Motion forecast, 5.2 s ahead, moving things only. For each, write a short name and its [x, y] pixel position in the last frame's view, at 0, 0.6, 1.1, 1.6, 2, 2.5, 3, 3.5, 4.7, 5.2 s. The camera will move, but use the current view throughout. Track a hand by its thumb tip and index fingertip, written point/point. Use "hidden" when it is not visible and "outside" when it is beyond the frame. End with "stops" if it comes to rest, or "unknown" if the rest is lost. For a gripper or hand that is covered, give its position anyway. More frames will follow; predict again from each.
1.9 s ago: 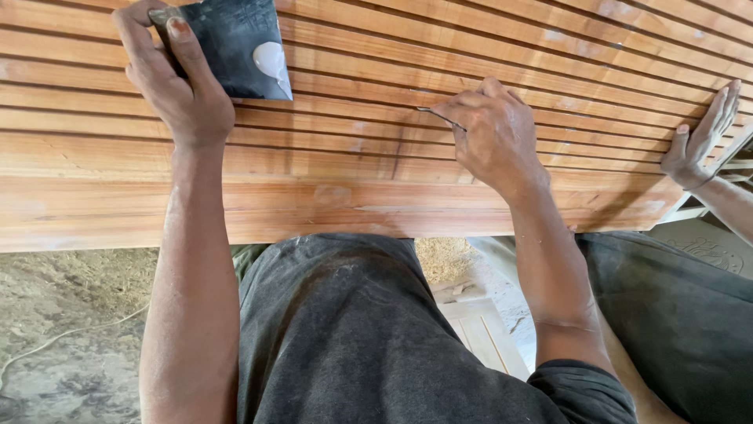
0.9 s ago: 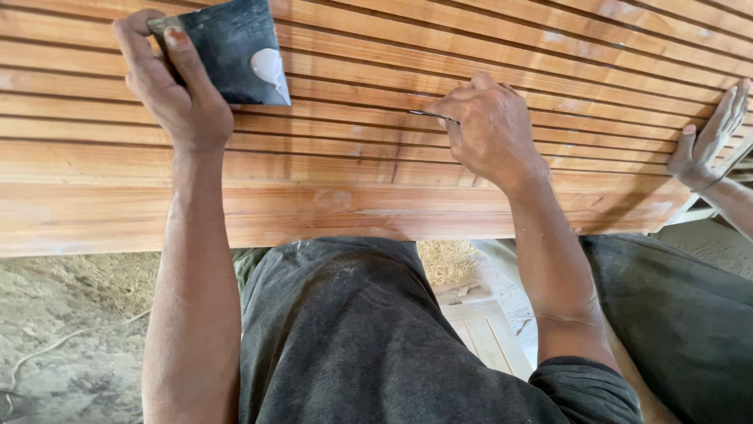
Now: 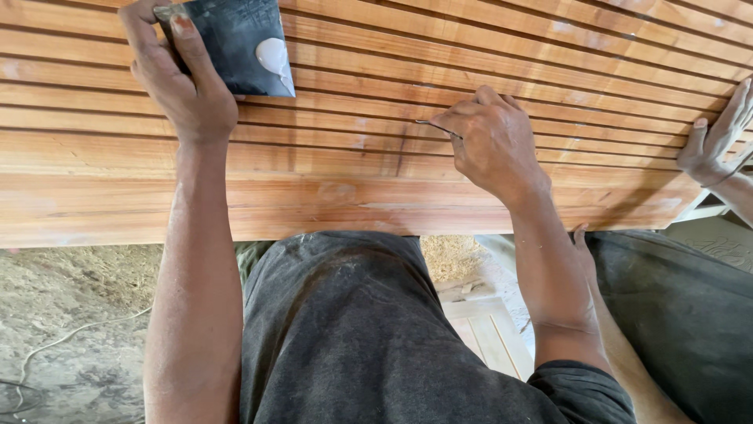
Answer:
dark metal scraper with smeared blade: [442, 128] [439, 128] [438, 124] [458, 140] [437, 147] [441, 140] [432, 143] [431, 163] [428, 175] [431, 177]
left hand: [176, 18]/[178, 20] [178, 18]/[178, 8] [178, 17]/[179, 12] [177, 17]/[179, 21] [177, 18]/[175, 15] [177, 21]/[180, 25] [177, 20]/[181, 18] [183, 21]/outside [175, 19]/[176, 18] [180, 26]/outside
right hand: [455, 132]/[435, 120] [448, 126]/[431, 126] [447, 126]/[428, 119] [458, 136]/[438, 133] [448, 151]/[431, 139] [449, 144]/[434, 139] [442, 145]/[423, 137] [441, 166]/[424, 153] [440, 184]/[424, 163] [434, 199]/[423, 164]

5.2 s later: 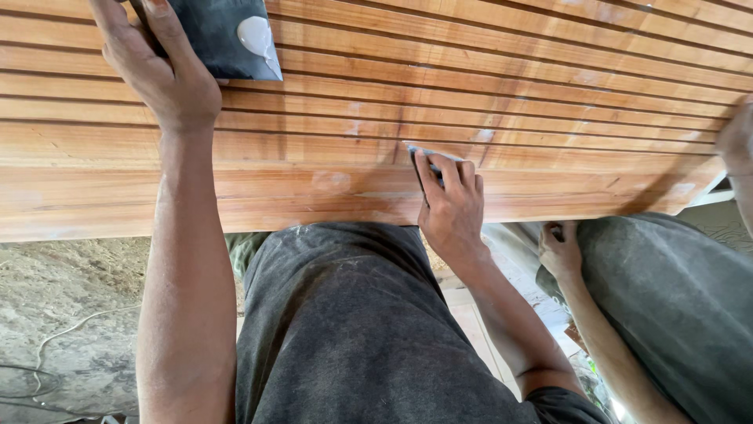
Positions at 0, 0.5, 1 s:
dark metal scraper with putty blob: [221, 28] [219, 33] [213, 45]
dark metal scraper with smeared blade: [428, 166] [421, 153] [439, 136]
left hand: [154, 8]/outside [151, 6]/outside [162, 18]/[173, 27]
right hand: [431, 190]/[420, 153] [435, 162]/[415, 144] [439, 141]/[421, 132]

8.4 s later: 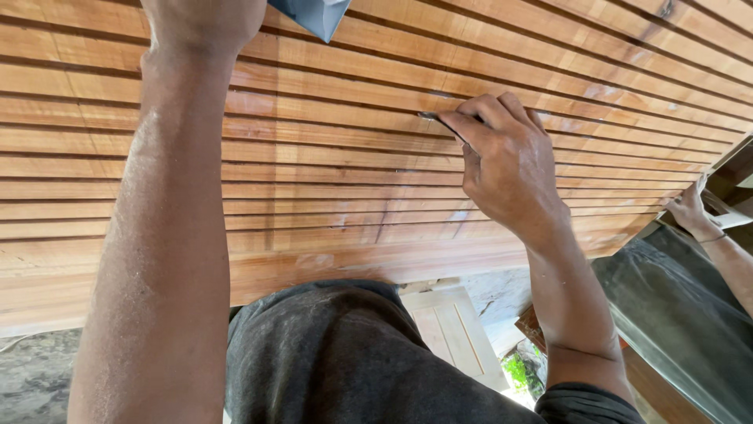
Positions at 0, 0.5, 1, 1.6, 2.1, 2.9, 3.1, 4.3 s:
dark metal scraper with putty blob: hidden hidden outside outside outside outside outside [341, 247]
dark metal scraper with smeared blade: [447, 125] [460, 134] [498, 161] [404, 149] [448, 150] [390, 138] [393, 133] [447, 321]
right hand: [463, 133]/[444, 115] [471, 142]/[442, 128] [498, 168]/[500, 141] [434, 164]/[429, 149] [472, 167]/[479, 146] [423, 149]/[426, 134] [431, 140]/[436, 120] [413, 354]/[433, 349]

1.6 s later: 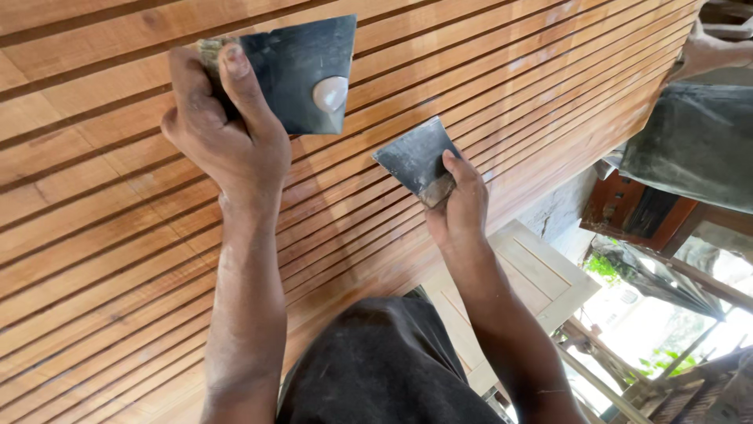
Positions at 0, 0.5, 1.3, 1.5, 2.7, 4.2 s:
dark metal scraper with putty blob: [294, 74] [278, 79] [287, 85] [288, 86] [424, 268] [331, 73]
dark metal scraper with smeared blade: [420, 160] [458, 147] [406, 158] [406, 153] [528, 284] [495, 121]
left hand: [229, 57]/[239, 83] [216, 71]/[222, 103] [232, 73]/[233, 94] [234, 72]/[232, 94] [416, 278]/[411, 249] [318, 89]/[320, 86]
right hand: [450, 160]/[439, 149] [484, 152]/[480, 130] [436, 153]/[431, 139] [438, 141]/[433, 123] [513, 316]/[528, 309] [498, 126]/[480, 110]

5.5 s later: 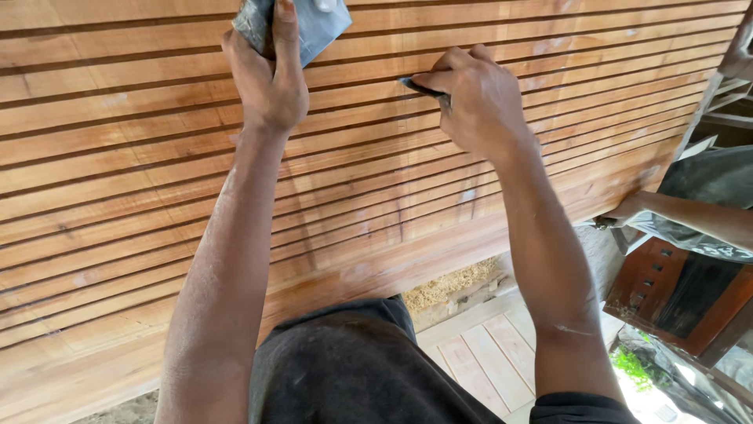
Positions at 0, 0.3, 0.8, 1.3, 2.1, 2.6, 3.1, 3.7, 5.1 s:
dark metal scraper with putty blob: [301, 16] [297, 13] [298, 5] [292, 73] [388, 207] [377, 193] [364, 216] [238, 156] [255, 159]
dark metal scraper with smeared blade: [425, 90] [435, 69] [419, 75] [437, 124] [454, 245] [452, 262] [475, 265] [442, 151] [384, 113]
left hand: [293, 10]/[297, 48] [283, 15]/[297, 17] [297, 7]/[299, 20] [278, 54]/[269, 44] [389, 195]/[386, 188] [361, 195]/[373, 179] [354, 197]/[363, 192] [217, 158]/[231, 146] [241, 172]/[250, 151]
right hand: [448, 98]/[420, 81] [450, 68]/[423, 67] [450, 71]/[433, 75] [467, 134]/[423, 121] [454, 280]/[426, 269] [443, 276]/[441, 270] [471, 286]/[439, 290] [460, 153]/[455, 123] [411, 112]/[406, 104]

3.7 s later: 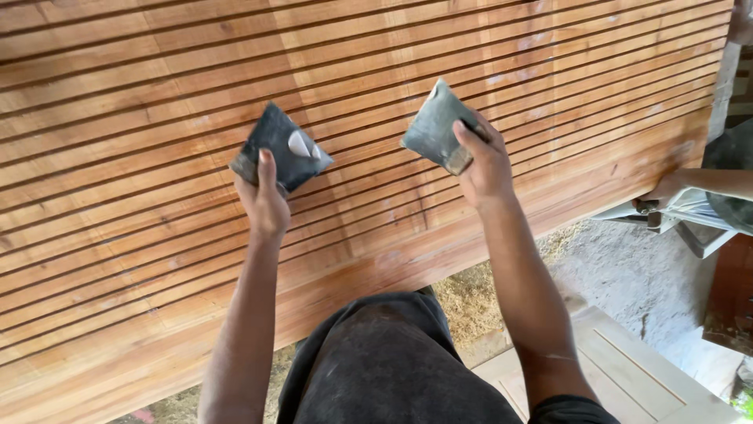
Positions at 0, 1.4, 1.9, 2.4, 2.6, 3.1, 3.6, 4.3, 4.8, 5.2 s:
dark metal scraper with putty blob: [281, 150] [294, 153] stops
dark metal scraper with smeared blade: [442, 127] [395, 113] [437, 112] [406, 114] [391, 107] [389, 96] [442, 100] [376, 88] [467, 116] [475, 114]
left hand: [266, 150]/[276, 144] [284, 161]/[290, 151] [282, 160]/[291, 156] [285, 160]/[292, 153] [283, 162]/[293, 157] [284, 161]/[293, 153] [286, 160]/[291, 151] [286, 161]/[294, 165] stops
right hand: [456, 124]/[450, 104] [417, 108]/[413, 103] [462, 116]/[456, 110] [426, 117]/[424, 115] [416, 104]/[412, 102] [410, 87]/[404, 84] [463, 103]/[459, 96] [411, 65]/[401, 61] [489, 120]/[487, 97] [473, 119]/[468, 92]

